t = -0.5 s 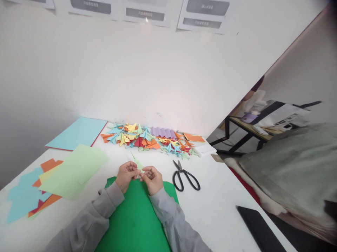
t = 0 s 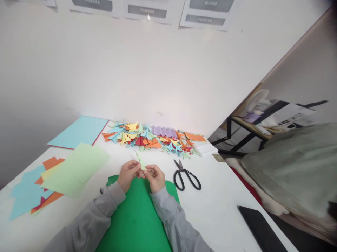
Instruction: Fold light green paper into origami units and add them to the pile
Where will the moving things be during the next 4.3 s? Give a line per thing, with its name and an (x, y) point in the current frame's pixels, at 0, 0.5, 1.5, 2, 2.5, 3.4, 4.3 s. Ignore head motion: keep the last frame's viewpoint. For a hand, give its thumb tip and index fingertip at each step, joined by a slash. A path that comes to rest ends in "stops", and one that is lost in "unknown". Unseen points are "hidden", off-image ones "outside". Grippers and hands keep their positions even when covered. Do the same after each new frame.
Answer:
left hand: (142, 165)/(140, 166) (142, 167)/(140, 166) (142, 165)/(141, 165) (137, 160)/(137, 162) (138, 161)/(138, 164) (136, 160)/(137, 165) (134, 159)/(134, 162)
right hand: (144, 170)/(146, 168) (145, 172)/(145, 167) (149, 170)/(148, 168) (148, 168)/(147, 168) (150, 166)/(149, 168) (149, 169)/(150, 166) (152, 171)/(149, 169)

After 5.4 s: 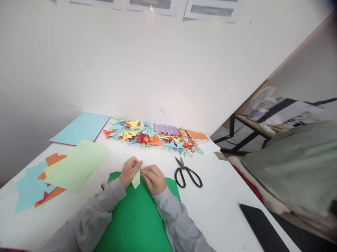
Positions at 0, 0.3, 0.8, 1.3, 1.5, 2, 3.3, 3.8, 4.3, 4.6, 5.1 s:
light green folded paper airplane: (136, 178) (136, 174) (139, 171) (160, 166) (161, 165) (166, 171) (157, 166) (152, 169) (166, 147) (150, 134) (143, 140)
left hand: (143, 161)/(139, 165) (142, 159)/(138, 170) (144, 161)/(138, 171) (139, 159)/(139, 167) (139, 159)/(139, 168) (137, 158)/(137, 166) (142, 161)/(141, 166) (135, 155)/(137, 159) (134, 156)/(135, 159) (133, 155)/(134, 158) (133, 154)/(134, 156)
right hand: (143, 174)/(139, 171) (144, 173)/(140, 171) (144, 174)/(139, 172) (153, 169)/(155, 164) (158, 169)/(159, 166) (166, 176)/(166, 176) (150, 169)/(152, 165) (151, 173)/(149, 164) (163, 153)/(159, 155) (153, 137)/(150, 143) (142, 144)/(143, 147)

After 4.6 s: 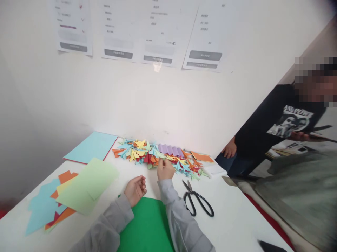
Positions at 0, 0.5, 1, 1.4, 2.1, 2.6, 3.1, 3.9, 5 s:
light green folded paper airplane: (159, 155) (151, 160) stops
small light green paper sheet: (103, 181) (103, 181) (103, 181) (103, 181) (103, 181) (103, 181) (103, 181) (103, 181) (104, 173)
left hand: (143, 176)/(144, 178) (142, 175)/(143, 177) (142, 175)/(143, 177) (142, 175)/(143, 176) (142, 174)/(143, 176) (143, 175)/(144, 177) (145, 180)/(146, 183) (118, 179)/(115, 178) (109, 178)/(110, 177)
right hand: (162, 159)/(159, 164) (150, 165)/(151, 167) (150, 162)/(150, 167) (151, 163)/(151, 166) (147, 164)/(150, 169) (154, 186)/(156, 195) (152, 190)/(155, 200) (152, 193)/(155, 202) (152, 193)/(155, 202)

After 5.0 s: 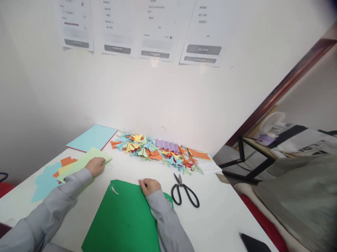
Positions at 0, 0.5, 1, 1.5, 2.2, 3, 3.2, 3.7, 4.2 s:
small light green paper sheet: (100, 160) (120, 154) (138, 168) (140, 171) (148, 174) (140, 159) (141, 165) (145, 163) (144, 164)
left hand: (104, 164)/(106, 164) (119, 150)/(121, 151) (134, 163)/(136, 158) (134, 164)/(135, 159) (134, 174)/(140, 165) (135, 166)/(136, 162) (137, 170)/(137, 167) (136, 168)/(136, 161) (137, 166)/(132, 155)
right hand: (141, 180)/(144, 188) (142, 179)/(143, 180) (147, 180)/(146, 168) (149, 176)/(148, 170) (155, 174)/(155, 171) (147, 173)/(157, 162) (144, 175)/(148, 168) (147, 174)/(149, 172) (147, 173)/(150, 167)

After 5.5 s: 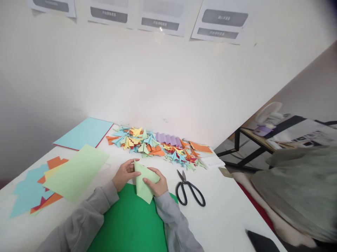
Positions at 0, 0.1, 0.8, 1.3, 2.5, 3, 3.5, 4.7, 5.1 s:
left hand: (141, 173)/(140, 160) (140, 173)/(139, 160) (140, 169)/(137, 159) (142, 173)/(138, 160) (137, 166)/(137, 166) (141, 173)/(140, 171) (143, 171)/(141, 171) (139, 165)/(139, 169) (139, 166)/(135, 170)
right hand: (144, 178)/(148, 169) (145, 178)/(148, 171) (144, 178)/(148, 168) (145, 177)/(146, 176) (146, 176)/(146, 176) (147, 175)/(147, 177) (147, 176)/(148, 177) (150, 173)/(149, 174) (149, 174)/(149, 174)

